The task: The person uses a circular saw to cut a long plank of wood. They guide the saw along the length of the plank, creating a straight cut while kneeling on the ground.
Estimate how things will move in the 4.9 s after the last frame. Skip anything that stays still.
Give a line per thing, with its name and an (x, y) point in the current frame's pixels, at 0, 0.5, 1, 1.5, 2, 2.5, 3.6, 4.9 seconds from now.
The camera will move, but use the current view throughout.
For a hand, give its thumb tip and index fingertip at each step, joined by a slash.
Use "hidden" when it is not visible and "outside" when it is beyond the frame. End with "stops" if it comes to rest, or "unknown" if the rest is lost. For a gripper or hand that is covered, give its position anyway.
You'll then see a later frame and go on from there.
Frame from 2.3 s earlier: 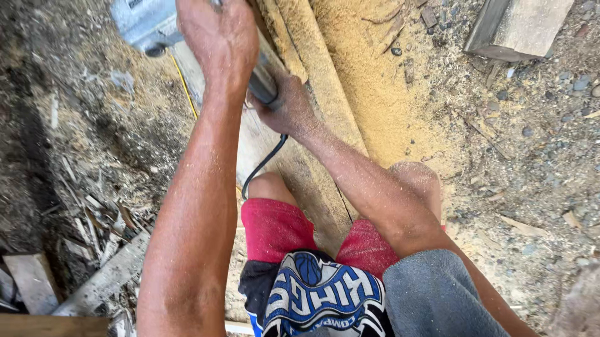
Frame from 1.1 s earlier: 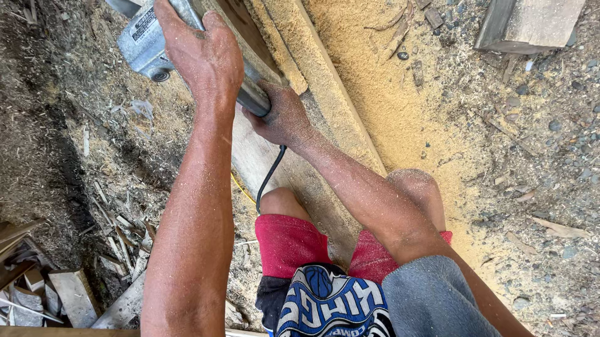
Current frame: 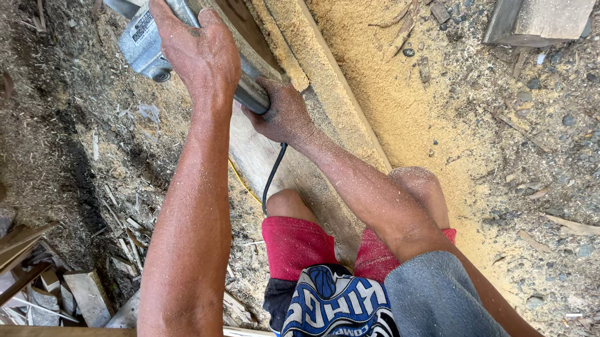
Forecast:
gray circular saw: (174, 24) (171, 21) (168, 15) (164, 12) (164, 12) (163, 3) outside outside
left hand: (206, 16)/outside (204, 10)/outside outside outside outside outside outside outside
right hand: (245, 111)/(251, 90) (242, 107)/(249, 86) (241, 103)/(246, 84) (237, 100)/(244, 78) (234, 97)/(241, 77) (236, 93)/(240, 69) (261, 102)/(268, 86) (237, 90)/(239, 64)

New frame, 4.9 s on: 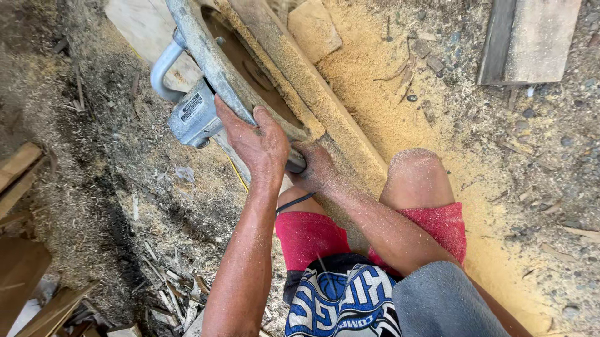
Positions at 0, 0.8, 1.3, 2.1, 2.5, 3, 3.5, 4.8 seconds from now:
gray circular saw: (223, 86) (218, 78) (206, 77) (211, 86) (206, 79) (201, 77) (204, 76) (201, 71)
left hand: (258, 108)/(214, 93) (249, 101)/(206, 85) (250, 96)/(207, 86) (255, 97)/(208, 85) (249, 95)/(203, 83) (245, 91)/(197, 76) (239, 90)/(198, 75) (239, 86)/(194, 73)
right hand: (286, 169)/(285, 148) (277, 167)/(282, 150) (281, 160)/(281, 146) (286, 159)/(288, 145) (282, 160)/(282, 146) (272, 156)/(277, 140) (269, 156)/(271, 138) (268, 154)/(271, 136)

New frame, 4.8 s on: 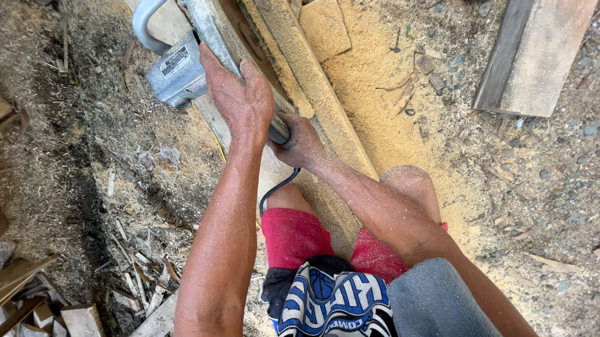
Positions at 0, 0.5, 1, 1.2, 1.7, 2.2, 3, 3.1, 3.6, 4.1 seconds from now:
gray circular saw: (208, 45) (205, 46) (207, 44) (206, 42) (206, 41) (202, 33) (201, 33) (200, 32) (199, 29) (194, 24)
left hand: (246, 67)/(200, 45) (244, 65)/(196, 42) (244, 63)/(199, 38) (244, 63)/(198, 39) (245, 65)/(199, 41) (237, 54)/(191, 29) (237, 51)/(190, 31) (236, 52)/(191, 30) (234, 51)/(187, 26) (229, 43)/(181, 16)
right hand: (265, 142)/(271, 125) (264, 141)/(268, 124) (264, 139)/(269, 122) (265, 138)/(269, 120) (264, 139)/(267, 119) (258, 132)/(265, 114) (258, 130)/(263, 114) (257, 129)/(264, 112) (256, 128)/(263, 112) (252, 121)/(258, 107)

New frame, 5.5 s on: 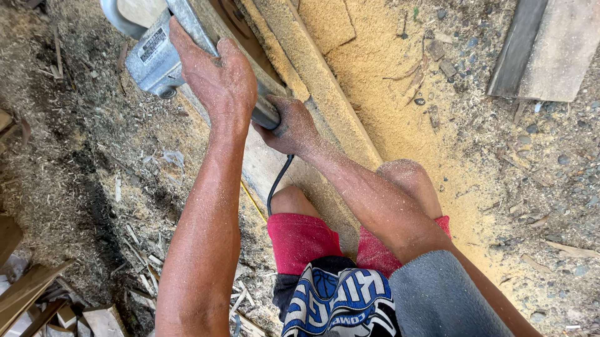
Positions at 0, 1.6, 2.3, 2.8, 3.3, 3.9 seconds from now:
gray circular saw: (186, 28) (178, 49) (173, 19) (177, 21) (180, 6) outside
right hand: (254, 126)/(258, 109) (253, 118)/(257, 88) (258, 135)/(260, 112) (255, 121)/(256, 96) (251, 119)/(256, 102) (244, 113)/(248, 91)

